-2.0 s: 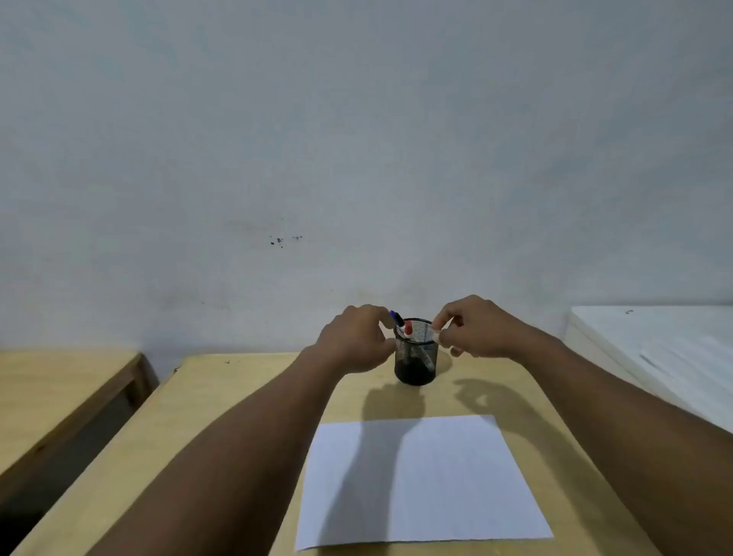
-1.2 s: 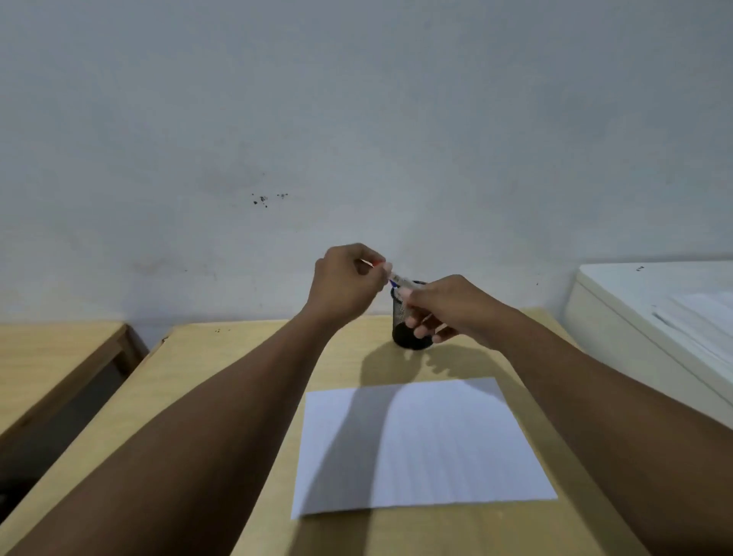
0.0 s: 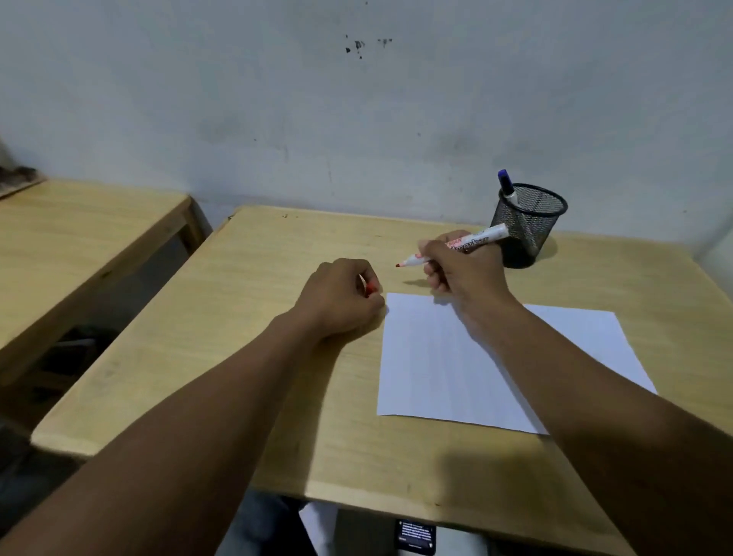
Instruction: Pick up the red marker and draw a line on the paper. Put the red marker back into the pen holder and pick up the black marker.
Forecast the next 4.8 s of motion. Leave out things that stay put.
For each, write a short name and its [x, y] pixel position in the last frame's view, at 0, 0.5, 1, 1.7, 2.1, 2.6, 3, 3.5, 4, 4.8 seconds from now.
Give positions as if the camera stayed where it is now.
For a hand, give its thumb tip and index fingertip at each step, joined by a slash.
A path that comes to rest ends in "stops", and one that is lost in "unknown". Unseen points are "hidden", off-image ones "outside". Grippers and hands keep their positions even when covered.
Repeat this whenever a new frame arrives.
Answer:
red marker: [455, 245] [451, 260] [438, 267] [450, 261] [492, 212] [568, 159] [573, 157] [541, 171] [525, 221] [526, 213]
blue marker: [514, 204] [514, 204] [514, 204] [514, 204] [514, 204] [514, 204] [514, 204] [514, 204] [518, 200] [523, 192]
red marker cap: [370, 289] [371, 291] [371, 292] [371, 292] [413, 248] [486, 172] [508, 165] hidden hidden [518, 192]
left hand: [374, 297]/[377, 296] [404, 316]/[383, 280] [404, 316]/[382, 281] [399, 310]/[381, 284] [390, 229]/[387, 233] [486, 164]/[490, 183] [509, 156]/[510, 176] [518, 145]/[501, 160] [506, 177]/[513, 172] [503, 161]/[512, 155]
right hand: [423, 244]/[429, 250] [407, 260]/[416, 270] [395, 276]/[406, 284] [406, 260]/[414, 272] [472, 211]/[460, 214] [550, 151]/[532, 165] [554, 151]/[539, 163] [559, 153]/[565, 194] [563, 191]/[570, 204] [560, 189]/[565, 201]

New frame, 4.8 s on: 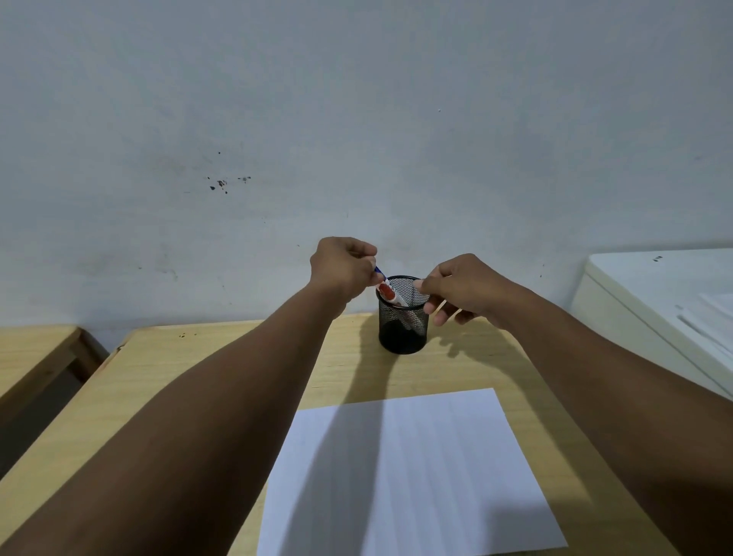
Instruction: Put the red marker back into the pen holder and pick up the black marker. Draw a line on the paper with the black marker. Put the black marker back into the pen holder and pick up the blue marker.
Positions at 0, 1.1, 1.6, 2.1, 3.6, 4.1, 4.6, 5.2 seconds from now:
black marker: hidden [294, 311] [336, 317] [320, 363] [349, 344] [367, 297] [368, 296] [395, 292]
blue marker: [392, 289] hidden hidden [394, 304] stops
black marker cap: hidden [254, 311] [267, 388] [256, 425] hidden [293, 323] [316, 308] [371, 274]
left hand: [368, 264]/[374, 259] [245, 311]/[249, 314] [256, 389]/[261, 400] [259, 437]/[266, 432] [259, 391]/[260, 385] [286, 323]/[302, 324] [314, 301]/[314, 315] [370, 261]/[365, 270]
right hand: [419, 285]/[425, 294] [304, 309]/[306, 308] [311, 320]/[316, 336] [295, 389]/[292, 397] [314, 354]/[314, 363] [337, 300]/[334, 313] [336, 294]/[336, 306] [440, 268]/[454, 283]

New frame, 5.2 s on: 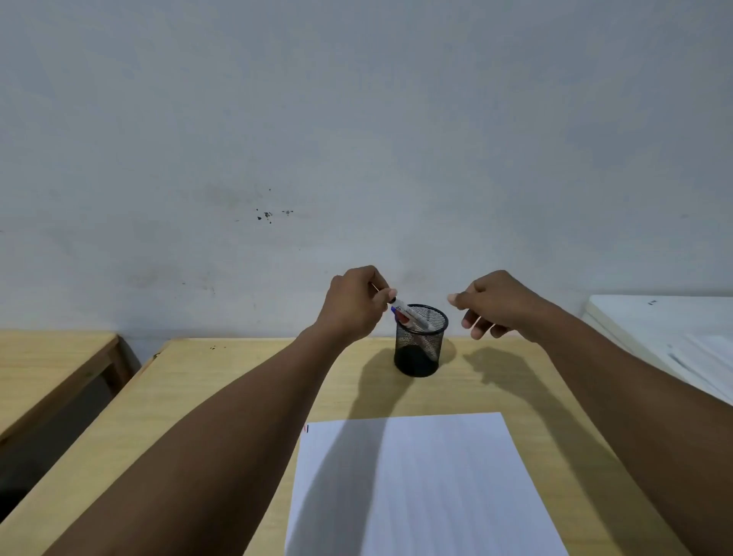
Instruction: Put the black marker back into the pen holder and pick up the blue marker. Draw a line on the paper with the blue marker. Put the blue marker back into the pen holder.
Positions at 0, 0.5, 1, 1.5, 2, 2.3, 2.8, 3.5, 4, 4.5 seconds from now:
black marker: [412, 316] [412, 333] stops
blue marker: [411, 329] [408, 323] [376, 287] [327, 357] [349, 383] [346, 394] [354, 392] [406, 312] [399, 302] [412, 320]
black marker cap: [392, 299] [399, 313] [399, 313] [399, 313] [399, 313] [399, 313] [399, 313] hidden hidden hidden
blue marker cap: [395, 310] [394, 304] [349, 268] [285, 370] [278, 423] [283, 421] [286, 422] [335, 320] [354, 313] [395, 299]
left hand: [391, 288]/[386, 296] [391, 308]/[396, 305] [347, 267]/[350, 269] [278, 373]/[281, 378] [282, 432]/[283, 431] [287, 431]/[286, 428] [292, 432]/[289, 428] [337, 322]/[344, 322] [362, 315]/[364, 314] [401, 301]/[399, 294]
right hand: [451, 298]/[463, 312] [442, 312]/[447, 322] [379, 291]/[387, 314] [301, 345]/[303, 367] [320, 403]/[320, 407] [318, 411]/[321, 413] [324, 406]/[325, 412] [383, 309]/[376, 316] [379, 297]/[378, 318] [447, 303]/[460, 314]

